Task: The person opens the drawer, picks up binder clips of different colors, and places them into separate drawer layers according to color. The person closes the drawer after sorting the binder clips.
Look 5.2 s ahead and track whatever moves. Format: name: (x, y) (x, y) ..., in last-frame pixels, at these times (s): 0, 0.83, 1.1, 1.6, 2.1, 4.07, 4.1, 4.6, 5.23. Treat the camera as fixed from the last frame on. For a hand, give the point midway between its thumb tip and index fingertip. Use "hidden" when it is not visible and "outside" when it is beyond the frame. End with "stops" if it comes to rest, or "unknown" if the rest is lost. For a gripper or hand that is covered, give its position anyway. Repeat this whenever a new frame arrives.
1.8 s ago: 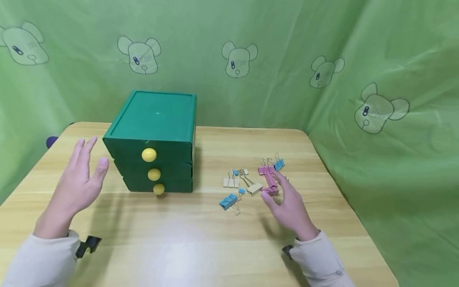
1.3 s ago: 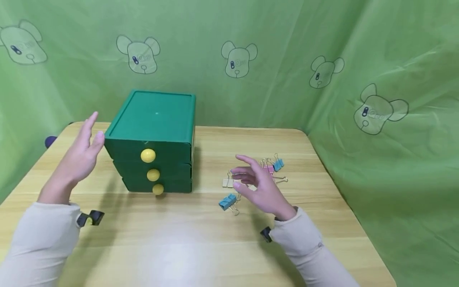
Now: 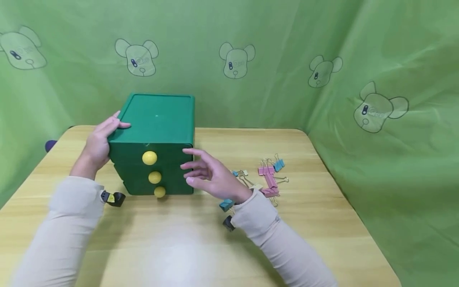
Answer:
green drawer with yellow knob: (150, 154) (150, 154) (150, 154) (165, 146) (164, 148) (158, 161) stops
left hand: (136, 121) (148, 122) (149, 123) (150, 123) (151, 123) (145, 123) stops
right hand: (197, 164) (178, 161) (175, 161) (174, 158) (175, 161) (175, 184) (175, 185) (175, 189) (174, 192)

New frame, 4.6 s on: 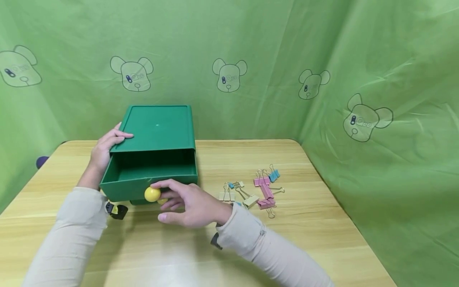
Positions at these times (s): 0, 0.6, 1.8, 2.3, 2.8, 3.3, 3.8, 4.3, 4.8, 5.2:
right hand: (167, 201) (167, 204) (166, 207) (175, 210) (190, 215) (208, 208) (221, 204) (233, 198) (243, 193) (250, 189)

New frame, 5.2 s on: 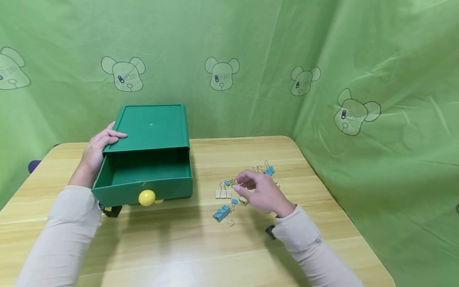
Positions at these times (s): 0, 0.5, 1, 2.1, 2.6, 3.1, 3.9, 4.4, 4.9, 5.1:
right hand: (245, 185) (254, 182) (260, 183) (270, 187) (269, 196) (269, 197) (270, 197) (269, 195) stops

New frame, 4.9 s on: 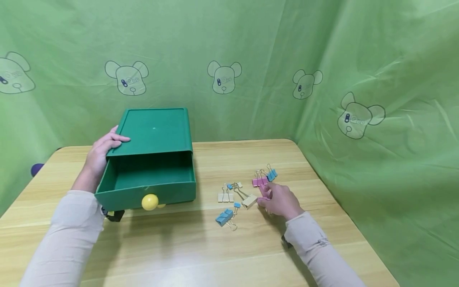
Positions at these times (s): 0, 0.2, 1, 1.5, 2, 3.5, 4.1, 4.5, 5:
large pink binder clip: (265, 199) (265, 198) (264, 191) (261, 188) (257, 186) (249, 179) (243, 175) (240, 172) (237, 170)
right hand: (272, 196) (272, 195) (271, 189) (268, 187) (264, 185) (257, 178) (252, 174) (249, 171) (245, 168)

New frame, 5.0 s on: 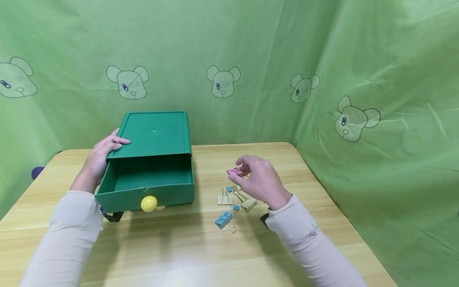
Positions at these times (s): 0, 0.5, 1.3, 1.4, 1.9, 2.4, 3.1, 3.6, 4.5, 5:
large pink binder clip: (235, 171) (231, 169) (226, 166) (226, 165) (222, 164) (218, 163) (208, 162) (204, 162) (193, 160) (186, 161)
right hand: (244, 170) (241, 168) (235, 165) (235, 165) (232, 164) (227, 163) (218, 163) (213, 163) (202, 162) (196, 163)

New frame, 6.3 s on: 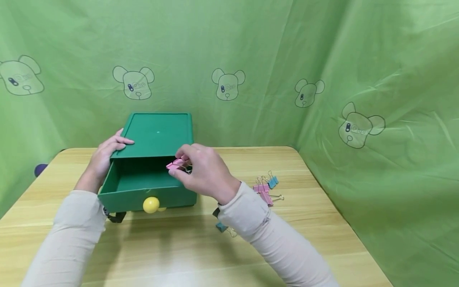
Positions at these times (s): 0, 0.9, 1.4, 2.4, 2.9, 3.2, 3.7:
large pink binder clip: (176, 163) (172, 164) (177, 176) stops
right hand: (186, 166) (182, 165) (183, 163) (221, 161) (244, 166) (255, 170) (270, 180)

